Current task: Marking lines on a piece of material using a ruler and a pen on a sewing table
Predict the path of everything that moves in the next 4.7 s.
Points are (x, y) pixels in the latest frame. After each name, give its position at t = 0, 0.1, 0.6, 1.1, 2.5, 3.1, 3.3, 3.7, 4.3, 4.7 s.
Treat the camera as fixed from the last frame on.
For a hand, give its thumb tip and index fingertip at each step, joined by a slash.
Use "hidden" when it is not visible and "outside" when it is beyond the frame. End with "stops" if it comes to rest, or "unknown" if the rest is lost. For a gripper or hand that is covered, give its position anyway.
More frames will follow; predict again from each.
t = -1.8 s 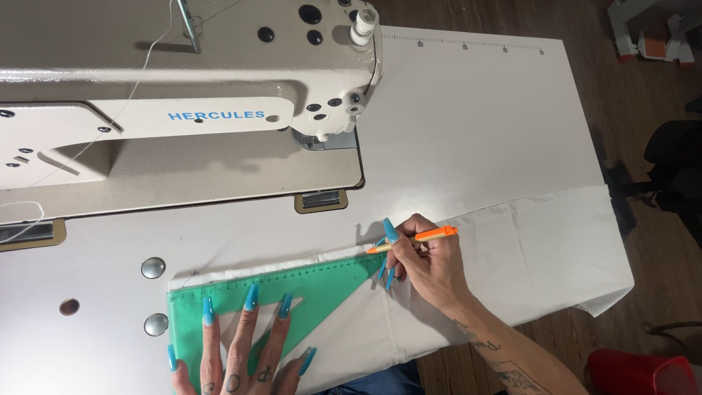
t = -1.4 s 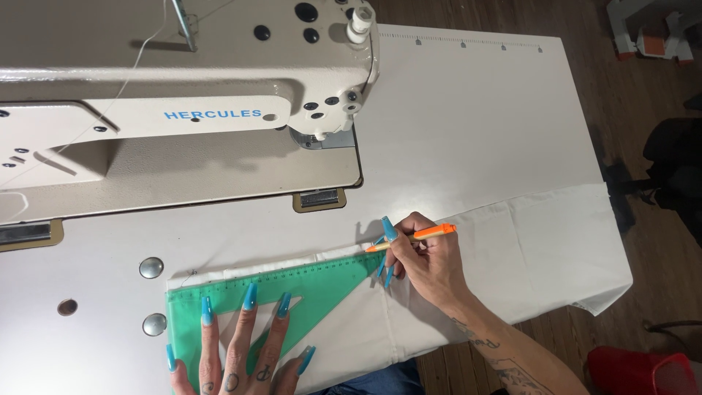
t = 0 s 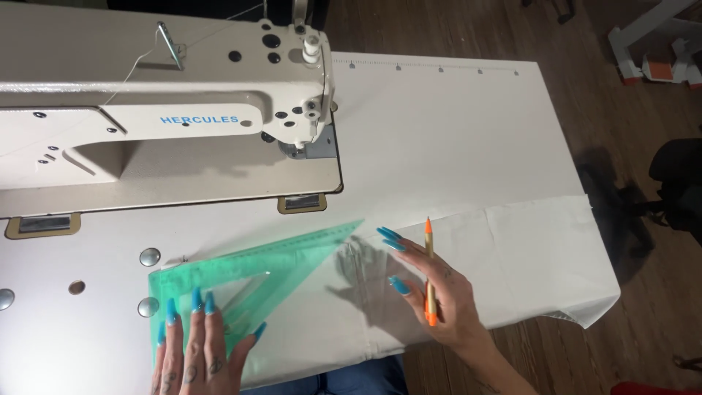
green triangular ruler: (225, 291) (224, 290) (336, 285) (470, 251) (339, 283) (331, 282) stops
orange and tan pen: (430, 271) (433, 269) (448, 232) (586, 233) (453, 225) (447, 224) (447, 224) (449, 223) (451, 227) (454, 228)
white folded fabric: (386, 294) (386, 294) (386, 294) (368, 295) (322, 276) stops
left hand: (256, 336)/(210, 309) (248, 335)/(209, 313) (352, 341)/(325, 303) (242, 313)/(220, 258) (335, 346)/(311, 296) (326, 332)/(288, 280) (326, 331)/(286, 278) (328, 332)/(286, 278) (328, 338)/(291, 282) (329, 336)/(292, 280)
right hand: (398, 282)/(397, 254) (397, 279)/(404, 247) (416, 229)/(412, 210) (566, 209)/(572, 202) (414, 237)/(438, 199) (407, 238)/(433, 198) (410, 239)/(433, 198) (409, 236)/(432, 201) (419, 238)/(432, 207) (420, 238)/(435, 210)

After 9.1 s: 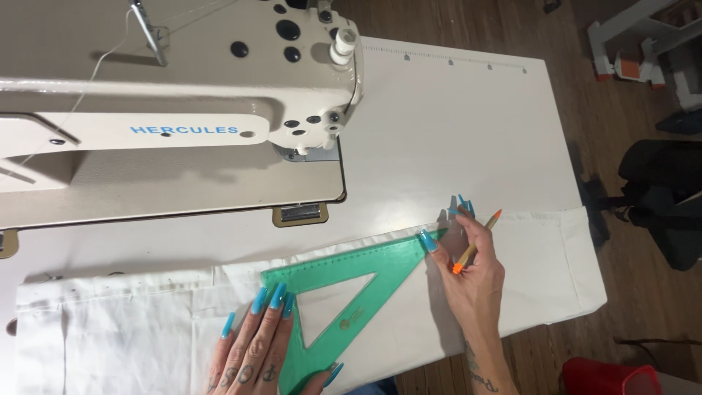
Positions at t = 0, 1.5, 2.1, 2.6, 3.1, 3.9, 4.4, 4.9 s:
orange and tan pen: (477, 241) (330, 247) (330, 246) (355, 231) (358, 231) (351, 239) (364, 227) (473, 189)
right hand: (436, 247)/(459, 219) (305, 248)/(314, 260) (306, 250)/(313, 259) (329, 229)/(336, 244) (332, 229)/(339, 245) (327, 239)/(334, 251) (338, 226)/(343, 240) (473, 168)/(449, 182)

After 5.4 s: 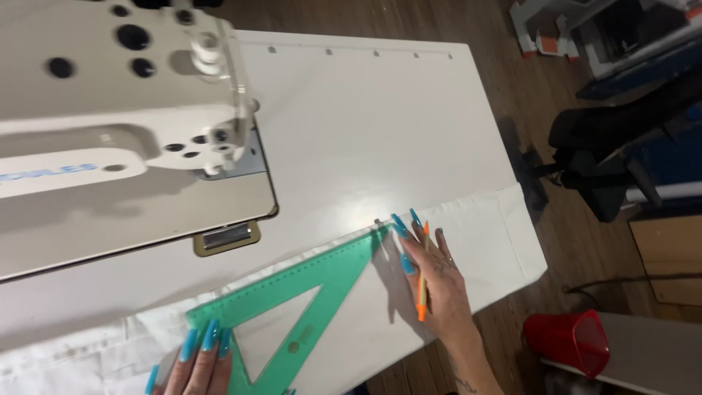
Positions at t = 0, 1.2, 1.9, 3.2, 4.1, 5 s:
green triangular ruler: (270, 327) (262, 333) (267, 329) (269, 336) (261, 339) (257, 333)
orange and tan pen: (423, 271) (404, 269) (407, 268) (408, 270) (284, 247) (268, 257)
left hand: (216, 368)/(229, 346) outside/(211, 351) outside/(215, 349) (310, 366)/(300, 322) (297, 358)/(291, 326) (291, 347)/(288, 320)
right hand: (403, 273)/(403, 236) (392, 265)/(386, 233) (394, 267)/(389, 234) (387, 277)/(386, 234) (263, 260)/(263, 258) (243, 257)/(260, 272)

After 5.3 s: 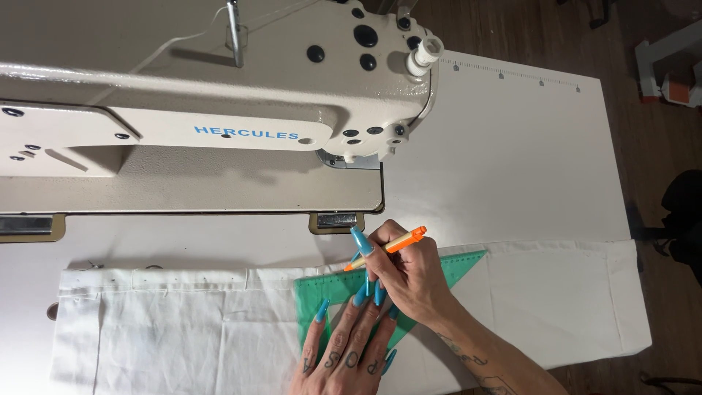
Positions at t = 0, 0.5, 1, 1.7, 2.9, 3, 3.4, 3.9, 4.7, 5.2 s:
orange and tan pen: (385, 250) (415, 243) (411, 247) (411, 245) (432, 249) (433, 248) (432, 248) (454, 250) stops
right hand: (366, 246)/(374, 261) (392, 236)/(399, 258) (393, 240)/(403, 264) (393, 239)/(400, 260) (414, 242)/(415, 261) (414, 242)/(415, 259) (418, 243)/(421, 263) (439, 241)/(436, 259) (442, 239)/(440, 259) (437, 238)/(436, 260)

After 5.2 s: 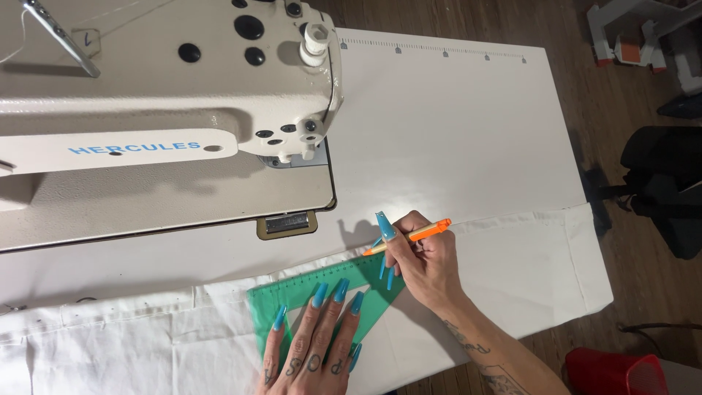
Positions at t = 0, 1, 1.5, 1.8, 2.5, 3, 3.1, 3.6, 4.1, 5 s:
green triangular ruler: (320, 317) (324, 318) (325, 316) (325, 316) (324, 315) (324, 313) (324, 314) (329, 311) stops
orange and tan pen: (407, 238) (432, 237) (429, 236) (433, 236) (449, 232) (450, 232) (448, 231) (474, 231) (471, 230) (488, 223)
right hand: (386, 229)/(391, 251) (414, 228)/(412, 248) (412, 228)/(411, 248) (414, 228)/(412, 246) (433, 224)/(430, 242) (432, 222)/(432, 242) (431, 223)/(430, 242) (457, 215)/(455, 240) (454, 220)/(450, 240) (480, 210)/(473, 226)

